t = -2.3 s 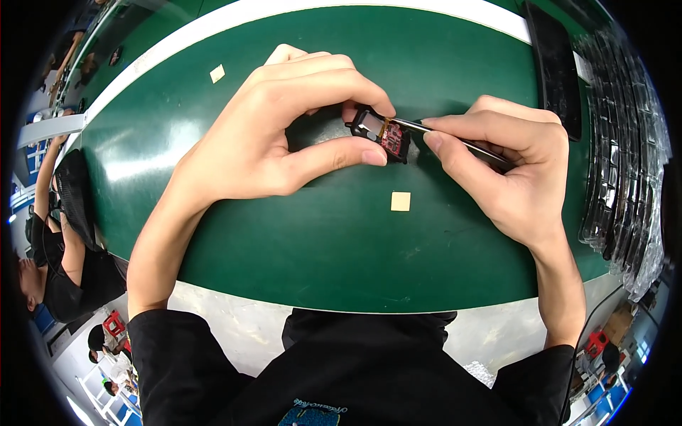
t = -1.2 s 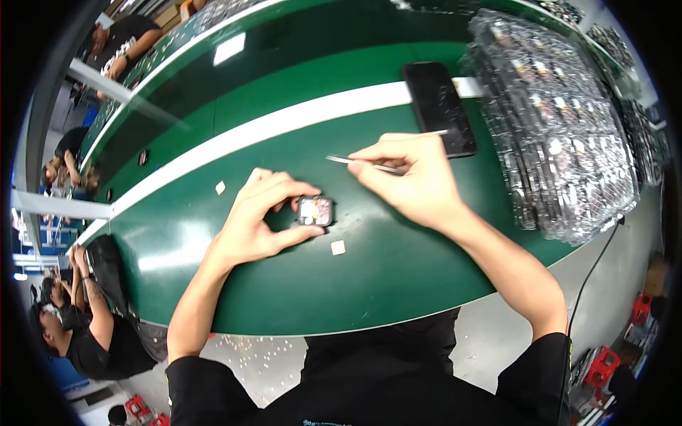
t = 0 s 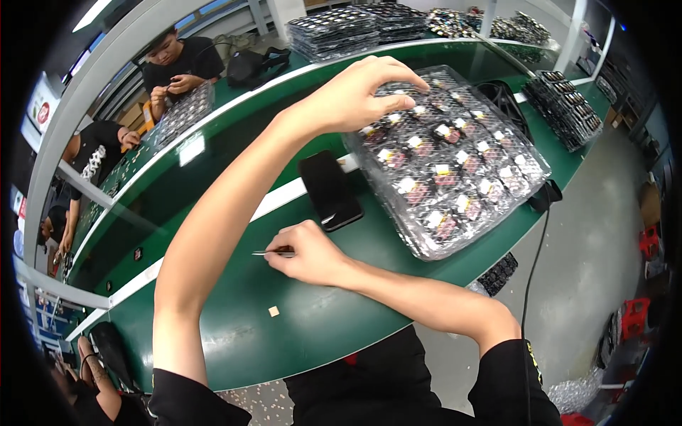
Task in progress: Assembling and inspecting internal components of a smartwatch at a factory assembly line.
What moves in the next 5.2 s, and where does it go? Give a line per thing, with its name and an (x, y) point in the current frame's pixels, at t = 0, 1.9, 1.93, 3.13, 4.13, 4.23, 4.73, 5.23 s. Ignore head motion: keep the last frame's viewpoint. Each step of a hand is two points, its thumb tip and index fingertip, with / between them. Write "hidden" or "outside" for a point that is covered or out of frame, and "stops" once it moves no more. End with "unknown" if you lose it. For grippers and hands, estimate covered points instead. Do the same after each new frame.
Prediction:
metal tweezers: (273, 252) (291, 241) (289, 241) (286, 268) stops
open black smartwatch case: hidden (250, 273) (250, 273) (263, 281) stops
left hand: (415, 111)/(427, 89) (261, 295)/(249, 251) (261, 297)/(245, 250) (263, 302)/(257, 271) stops
right hand: (274, 255)/(274, 252) (289, 245)/(288, 240) (289, 245)/(288, 240) (283, 271)/(280, 270) (282, 272)/(277, 269) (283, 271)/(276, 269) (286, 274)/(272, 266) (285, 270)/(271, 265)

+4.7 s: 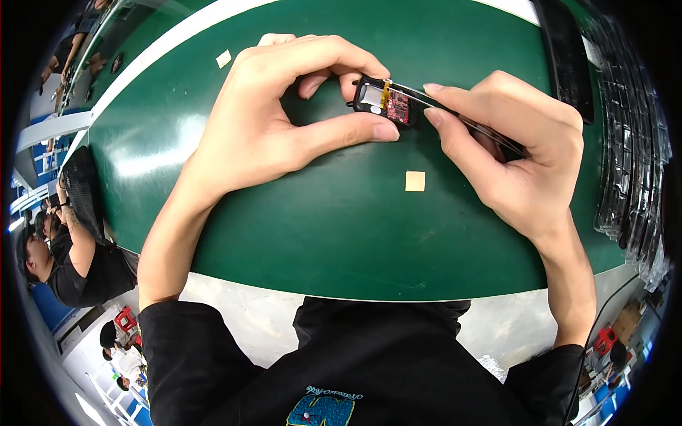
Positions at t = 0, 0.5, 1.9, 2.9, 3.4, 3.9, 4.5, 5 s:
metal tweezers: (453, 114) (447, 111) (440, 112) (466, 76) (445, 84) (427, 82) (461, 84) (463, 84)
open black smartwatch case: (385, 101) (381, 102) (378, 108) (371, 110) (375, 35) hidden hidden hidden
open black smartwatch case: hidden hidden (136, 27) (136, 27) (136, 27) (136, 27) (136, 27) (158, 14)
left hand: (362, 136)/(379, 78) (356, 138)/(375, 80) (356, 142)/(381, 91) (361, 146)/(382, 84) (415, 73)/outside unknown
right hand: (445, 118)/(433, 91) (444, 111)/(431, 87) (435, 119)/(424, 102) (462, 87)/(455, 67) (435, 85)/(429, 73) (432, 93)/(423, 88) (453, 86)/(445, 70) (454, 84)/(448, 71)

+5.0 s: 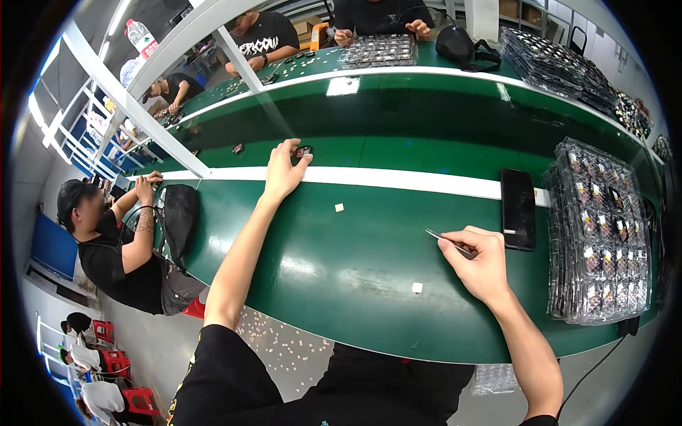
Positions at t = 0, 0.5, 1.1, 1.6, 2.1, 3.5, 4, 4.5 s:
metal tweezers: (450, 243) (456, 232) (446, 240) (437, 254) (437, 253) (436, 257) (438, 258) (449, 247)
open black smartwatch case: (304, 152) (409, 243) (410, 244) (408, 247) stops
left hand: (311, 158)/(299, 144) (400, 266)/(425, 225) (400, 267)/(416, 236) (396, 272)/(414, 238) (395, 269)/(411, 236) (392, 270)/(408, 244) (395, 270)/(405, 247) (392, 273)/(409, 243)
right hand: (445, 243)/(444, 236) (454, 234)/(451, 232) (443, 244)/(441, 239) (436, 257)/(433, 251) (436, 257)/(432, 248) (435, 261)/(431, 252) (436, 261)/(432, 252) (448, 249)/(445, 240)

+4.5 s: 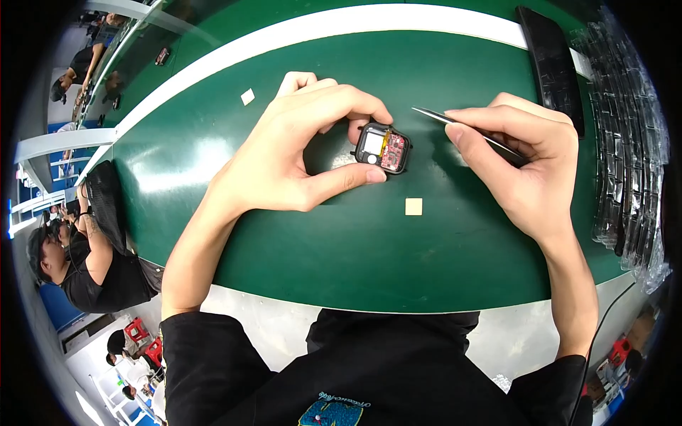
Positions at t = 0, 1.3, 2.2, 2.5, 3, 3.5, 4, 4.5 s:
metal tweezers: (460, 126) (434, 105) (462, 109) (470, 101) (469, 100) (448, 139) (454, 139) (445, 137)
open black smartwatch case: (162, 56) (162, 56) (161, 44) (227, 32) (384, 131) (391, 139) (392, 133) (390, 133)
right hand: (460, 130)/(451, 115) (437, 114)/(434, 112) (451, 111)/(448, 100) (462, 104)/(457, 94) (464, 108)/(456, 98) (447, 143)/(440, 133) (447, 144)/(439, 123) (444, 139)/(433, 120)

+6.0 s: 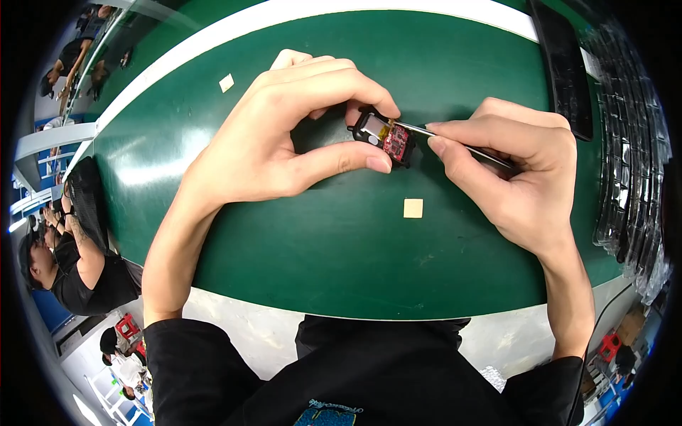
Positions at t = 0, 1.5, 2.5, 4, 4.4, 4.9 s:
metal tweezers: (450, 141) (442, 83) (465, 89) (463, 143) (452, 137) (456, 130)
open black smartwatch case: hidden (138, 47) (138, 47) (389, 134) (387, 129) (385, 124)
right hand: (446, 146)/(436, 131) (444, 88)/(435, 85) (451, 88)/(449, 77) (452, 142)/(448, 132) (447, 137)/(442, 128) (446, 135)/(440, 119)

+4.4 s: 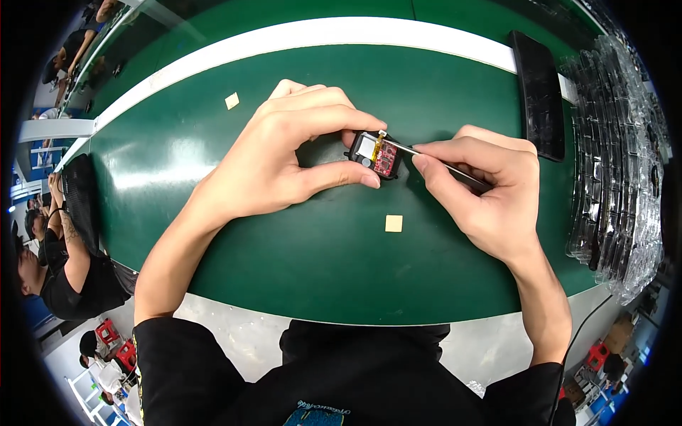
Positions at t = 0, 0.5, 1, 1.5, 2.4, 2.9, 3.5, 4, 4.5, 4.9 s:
metal tweezers: (433, 162) (436, 156) (433, 160) (429, 161) (427, 163) (431, 165) (434, 134) (416, 126) (401, 134) (422, 135)
open black smartwatch case: (375, 154) (374, 150) (374, 150) (366, 154) (370, 158) (369, 160) (354, 156) hidden hidden hidden
left hand: (359, 186)/(379, 129) (357, 185)/(379, 125) (357, 180)/(375, 127) (346, 189)/(373, 131) (358, 187)/(375, 143) (355, 191)/(373, 142) (342, 185)/(359, 134) (643, 183)/(655, 141) unknown
right hand: (428, 162)/(424, 153) (427, 160)/(423, 146) (426, 161)/(423, 144) (422, 163)/(417, 149) (419, 169)/(413, 153) (426, 170)/(418, 155) (424, 134)/(419, 119) (422, 132)/(413, 130) (401, 140)/(402, 146) (418, 141)/(411, 130)

